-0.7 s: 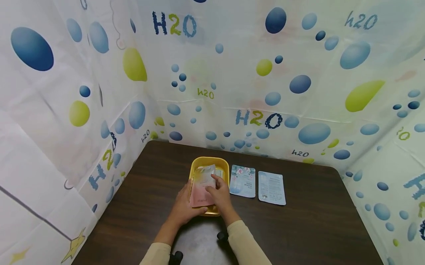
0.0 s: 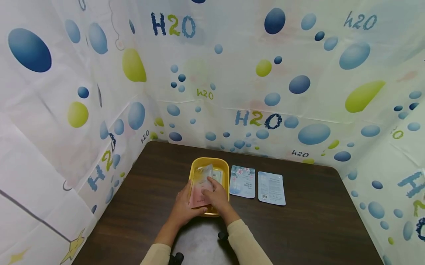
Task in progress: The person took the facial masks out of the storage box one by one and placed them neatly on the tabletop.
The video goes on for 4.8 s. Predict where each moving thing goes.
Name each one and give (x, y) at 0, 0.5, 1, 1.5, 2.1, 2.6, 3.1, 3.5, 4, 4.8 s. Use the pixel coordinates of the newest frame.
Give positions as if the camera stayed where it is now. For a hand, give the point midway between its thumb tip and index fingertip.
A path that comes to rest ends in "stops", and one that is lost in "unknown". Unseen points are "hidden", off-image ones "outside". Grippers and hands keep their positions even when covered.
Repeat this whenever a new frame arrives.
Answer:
pink and silver facial mask packet: (202, 186) (204, 185) (206, 182) (208, 179) (212, 173) (216, 168) (222, 165) (227, 163) (234, 161) (244, 160)
right hand: (200, 182) (202, 180) (204, 177) (208, 174) (211, 169) (216, 164) (223, 162) (229, 162) (237, 160) (248, 158)

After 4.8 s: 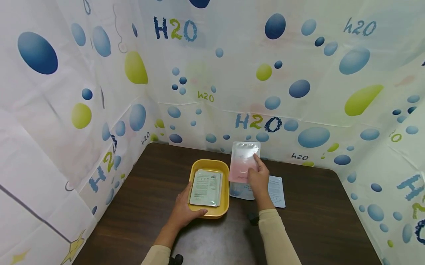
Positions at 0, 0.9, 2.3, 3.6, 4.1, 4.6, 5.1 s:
pink and silver facial mask packet: (244, 162) (255, 162) (274, 165) (292, 172) (296, 177) (300, 187) (300, 192)
right hand: (248, 160) (259, 161) (279, 164) (295, 172) (299, 178) (304, 185) (304, 190)

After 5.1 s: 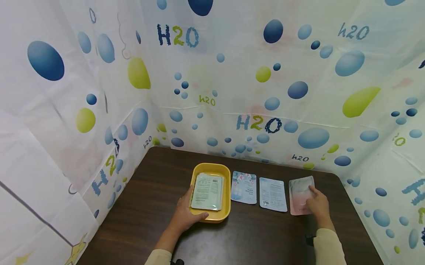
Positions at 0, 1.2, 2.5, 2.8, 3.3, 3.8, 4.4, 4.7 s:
right hand: (306, 193) (302, 201) (292, 203) (292, 202) (297, 199) (296, 195) (290, 189) (285, 186)

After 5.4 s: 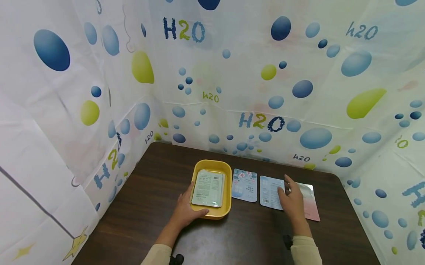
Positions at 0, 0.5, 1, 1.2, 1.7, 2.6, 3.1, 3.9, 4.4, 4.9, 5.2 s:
right hand: (278, 181) (267, 176) (258, 172) (255, 171) (245, 170) (224, 174) (218, 177) (215, 180) stops

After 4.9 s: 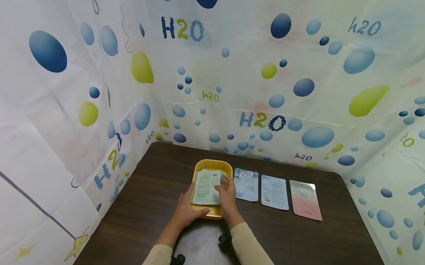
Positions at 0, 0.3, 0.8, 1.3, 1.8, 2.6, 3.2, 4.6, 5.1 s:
pale green facial mask packet: (207, 187) (207, 187) (205, 191) (206, 194) (206, 193) (212, 185) (215, 183) (236, 182) (244, 186)
right hand: (215, 180) (213, 180) (208, 181) (207, 181) (208, 180) (217, 173) (220, 171) (240, 170) (248, 173)

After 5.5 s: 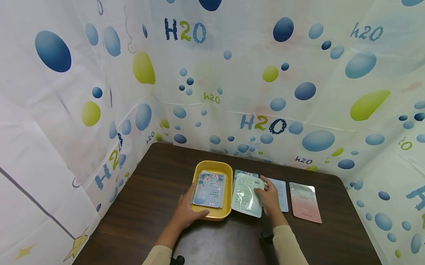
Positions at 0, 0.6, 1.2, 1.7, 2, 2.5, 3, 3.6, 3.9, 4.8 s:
pale green facial mask packet: (248, 195) (247, 206) (244, 216) (243, 224) stops
right hand: (253, 182) (250, 192) (245, 201) (245, 207) (249, 206) (255, 206) (257, 200) (264, 191) (266, 185) (260, 167)

